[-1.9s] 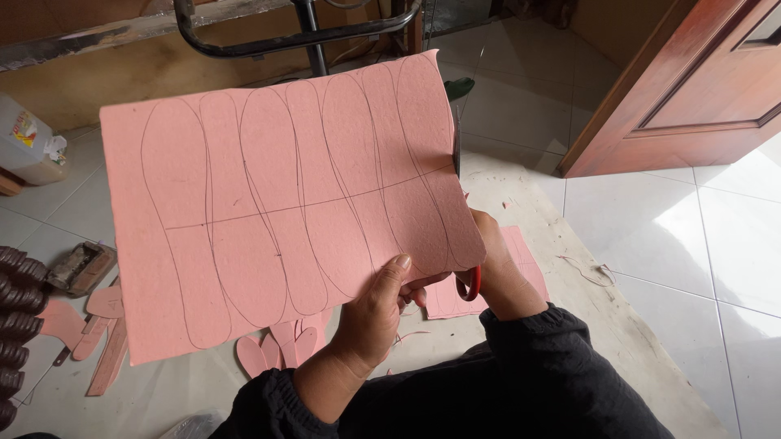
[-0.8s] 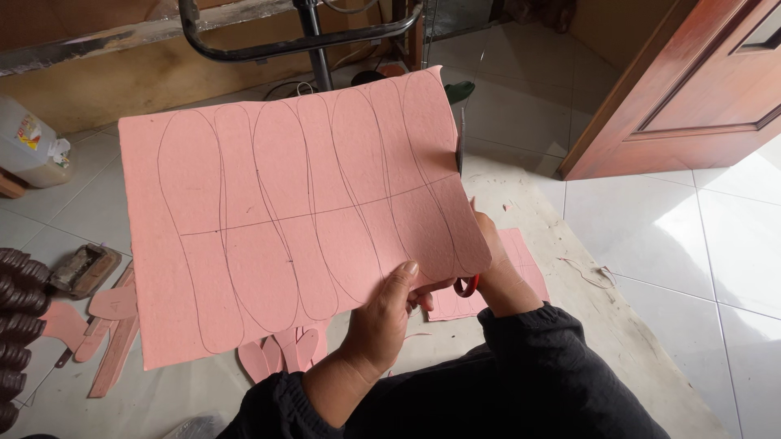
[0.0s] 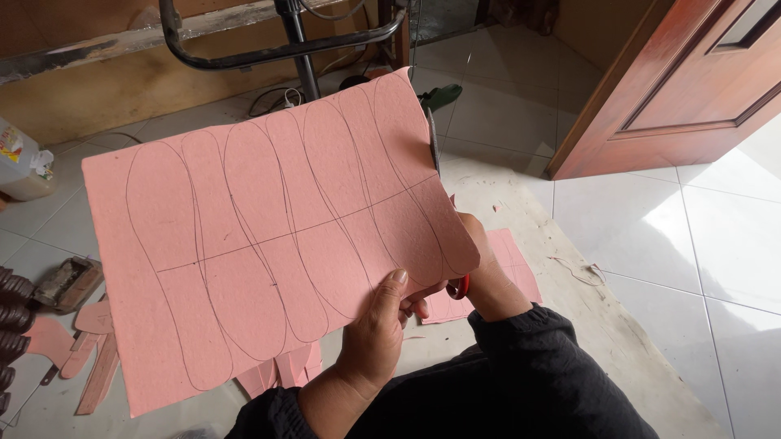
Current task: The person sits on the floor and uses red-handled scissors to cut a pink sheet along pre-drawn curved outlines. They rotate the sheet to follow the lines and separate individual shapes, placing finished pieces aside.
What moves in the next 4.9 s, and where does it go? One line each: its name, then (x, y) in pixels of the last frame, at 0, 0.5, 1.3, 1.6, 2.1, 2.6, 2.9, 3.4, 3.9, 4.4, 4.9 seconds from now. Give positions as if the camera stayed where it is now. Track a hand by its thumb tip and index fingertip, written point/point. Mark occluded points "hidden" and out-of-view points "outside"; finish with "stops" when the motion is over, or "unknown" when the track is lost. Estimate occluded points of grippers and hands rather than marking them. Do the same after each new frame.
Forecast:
pink sheet with drawn outlines: (276, 240) (285, 242) (275, 242) (290, 246) (290, 247) (294, 246) (286, 248) (234, 192) (225, 195) (240, 194) (245, 199)
red-handled scissors: (439, 178) (458, 180) (450, 185) (461, 189) (460, 188) (463, 189) (458, 188) (470, 196) (453, 202) (461, 196) (467, 193)
left hand: (399, 272)/(440, 278) (410, 285)/(445, 294) (404, 278)/(444, 284) (409, 288)/(445, 308) (417, 296)/(444, 304) (409, 296)/(431, 306) (404, 297)/(430, 308) (351, 277)/(374, 291) (323, 294)/(346, 309) (336, 295)/(361, 306) (344, 298)/(369, 303)
right hand: (423, 230)/(427, 238) (437, 218)/(436, 224) (435, 215)/(432, 223) (446, 213)/(443, 218) (447, 209)/(441, 219) (447, 210)/(443, 218) (445, 208)/(441, 218) (451, 208)/(442, 217) (437, 205)/(435, 242) (450, 194)/(439, 235) (456, 187)/(445, 233)

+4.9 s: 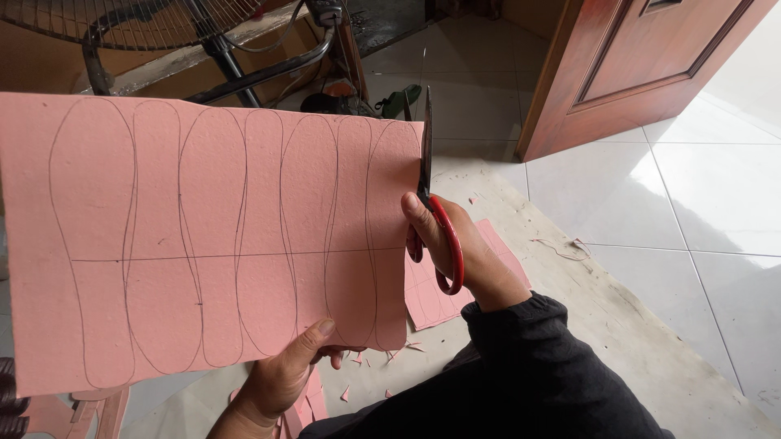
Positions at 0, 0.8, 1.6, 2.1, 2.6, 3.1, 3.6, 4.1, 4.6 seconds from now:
pink sheet with drawn outlines: (207, 244) (209, 252) (218, 233) (220, 230) (239, 230) (246, 224) (234, 219) (237, 219) (334, 222)
red-handled scissors: (426, 198) (429, 197) (431, 194) (433, 193) (442, 189) (447, 185) (441, 192) (464, 178) (456, 179)
left hand: (325, 323)/(353, 323) (332, 326)/(366, 338) (323, 315)/(351, 326) (320, 317)/(340, 325) (329, 317)/(338, 332) (332, 316)/(338, 325) (312, 318)/(314, 322) (298, 308)/(304, 299) (261, 294)/(291, 276)
right hand: (410, 196)/(415, 240) (408, 189)/(425, 240) (410, 190)/(434, 233) (413, 189)/(437, 233) (430, 184)/(443, 235) (436, 179)/(454, 228) (427, 191)/(454, 231) (449, 172)/(459, 212) (435, 201)/(429, 206)

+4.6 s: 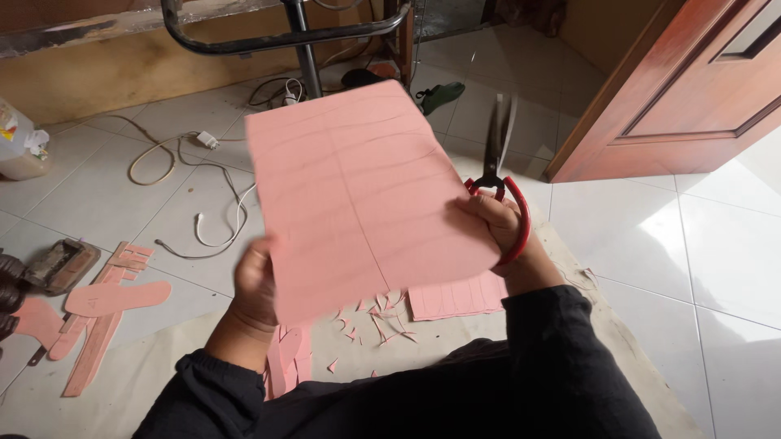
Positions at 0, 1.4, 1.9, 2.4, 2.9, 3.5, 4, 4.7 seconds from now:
pink sheet with drawn outlines: (364, 195) (316, 113) (301, 113) (287, 99) (292, 107) (330, 89) (348, 78) (401, 77)
red-handled scissors: (492, 180) (416, 254) (416, 257) (417, 258) (424, 255) (429, 256) stops
left hand: (280, 247)/(309, 237) (352, 220)/(356, 205) (349, 225)/(350, 211) (354, 234)/(354, 215) (352, 231)/(352, 212) (354, 227)/(354, 219) (355, 224)/(352, 218) (373, 229)/(373, 225)
right hand: (466, 197)/(459, 200) (392, 282)/(395, 271) (390, 290)/(389, 266) (396, 277)/(388, 267) (410, 278)/(414, 279) (424, 279)/(433, 280) (429, 275)/(434, 279) (421, 287)/(429, 287)

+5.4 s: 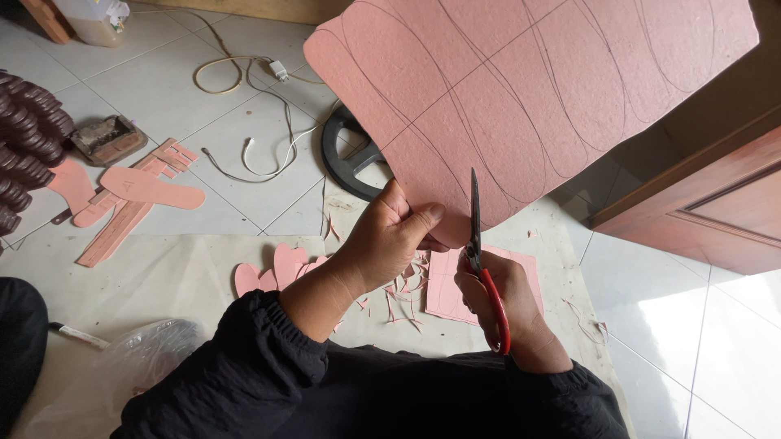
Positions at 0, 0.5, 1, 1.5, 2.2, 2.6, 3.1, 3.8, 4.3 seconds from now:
pink sheet with drawn outlines: (527, 73) (527, 69) (537, 71) (541, 82) (529, 85) (554, 111) (564, 109) (560, 106) (561, 103)
red-handled scissors: (477, 261) (477, 257) (454, 265) (458, 272) (459, 268) (454, 273) (454, 273) (453, 270) (456, 266)
left hand: (437, 205)/(436, 197) (437, 202)/(434, 199) (407, 160)/(407, 165) (420, 164)/(413, 176) (414, 163)/(404, 176) (430, 179)/(424, 178) (431, 179)/(428, 176) (423, 178)/(418, 180) (425, 176)/(418, 180)
right hand: (459, 278)/(463, 283) (460, 270)/(466, 284) (432, 281)/(435, 289) (439, 283)/(440, 306) (443, 284)/(444, 299) (439, 288)/(444, 311) (438, 289)/(444, 311) (440, 289)/(442, 305) (442, 285)/(447, 305)

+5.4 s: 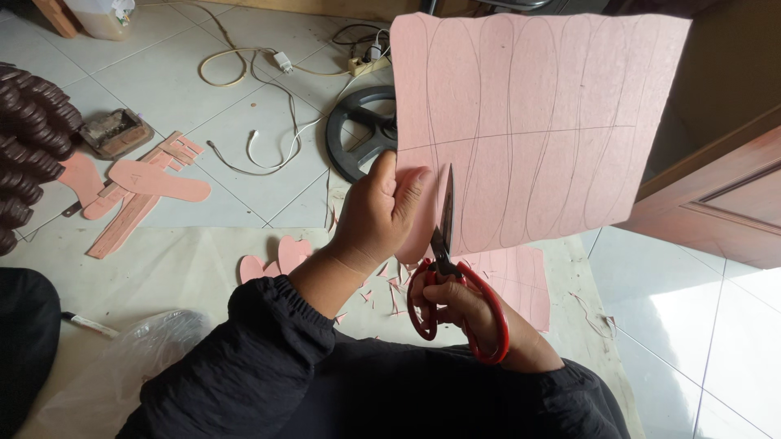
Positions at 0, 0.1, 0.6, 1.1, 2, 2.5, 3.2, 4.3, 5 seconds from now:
pink sheet with drawn outlines: (531, 132) (523, 134) (470, 130) (540, 156) (530, 141) (545, 144) (544, 142) (575, 163) (555, 161)
red-handled scissors: (444, 265) (441, 265) (439, 277) (445, 262) (449, 269) (450, 273) (454, 266) (462, 273) (459, 274)
left hand: (427, 173)/(408, 181) (423, 175)/(403, 180) (388, 149)/(384, 159) (418, 172)/(410, 183) (412, 179)/(416, 198) (419, 185)/(422, 192) (422, 180)/(422, 192) (437, 190)/(428, 209) (435, 191)/(427, 207)
right hand: (431, 286)/(411, 290) (434, 290)/(407, 293) (426, 300)/(414, 322) (436, 281)/(413, 293) (437, 291)/(418, 299) (433, 289)/(427, 309) (442, 284)/(440, 300) (449, 295)/(448, 310) (450, 301)/(438, 314)

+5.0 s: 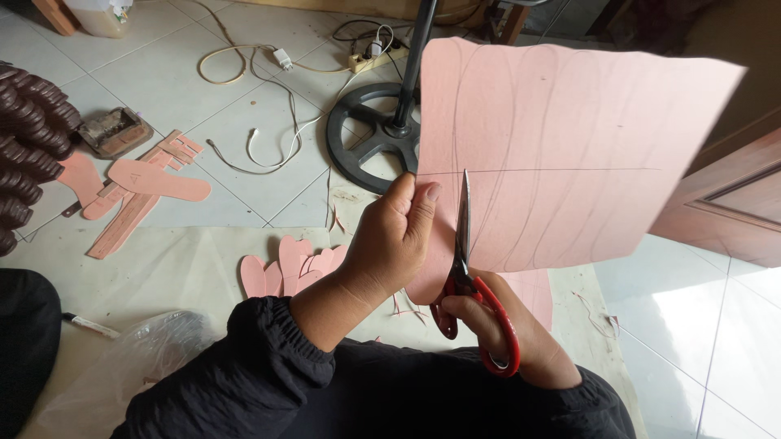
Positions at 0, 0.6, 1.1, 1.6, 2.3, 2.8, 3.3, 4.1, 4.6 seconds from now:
pink sheet with drawn outlines: (559, 161) (578, 165) (573, 160) (568, 157) (562, 182) (558, 180) (534, 177) (498, 200) (493, 197)
left hand: (436, 191)/(428, 207) (436, 194)/(432, 206) (436, 190)/(428, 210) (433, 188)/(423, 212) (448, 206)/(436, 224) (446, 205)/(439, 221) (422, 183)/(420, 205) (421, 176)/(420, 191) (411, 172)/(410, 189)
right hand: (451, 303)/(440, 315) (452, 297)/(450, 314) (453, 293)/(448, 309) (452, 286)/(448, 306) (459, 290)/(450, 303) (457, 285)/(453, 306) (455, 285)/(455, 304) (440, 293)/(432, 306) (437, 296)/(433, 315)

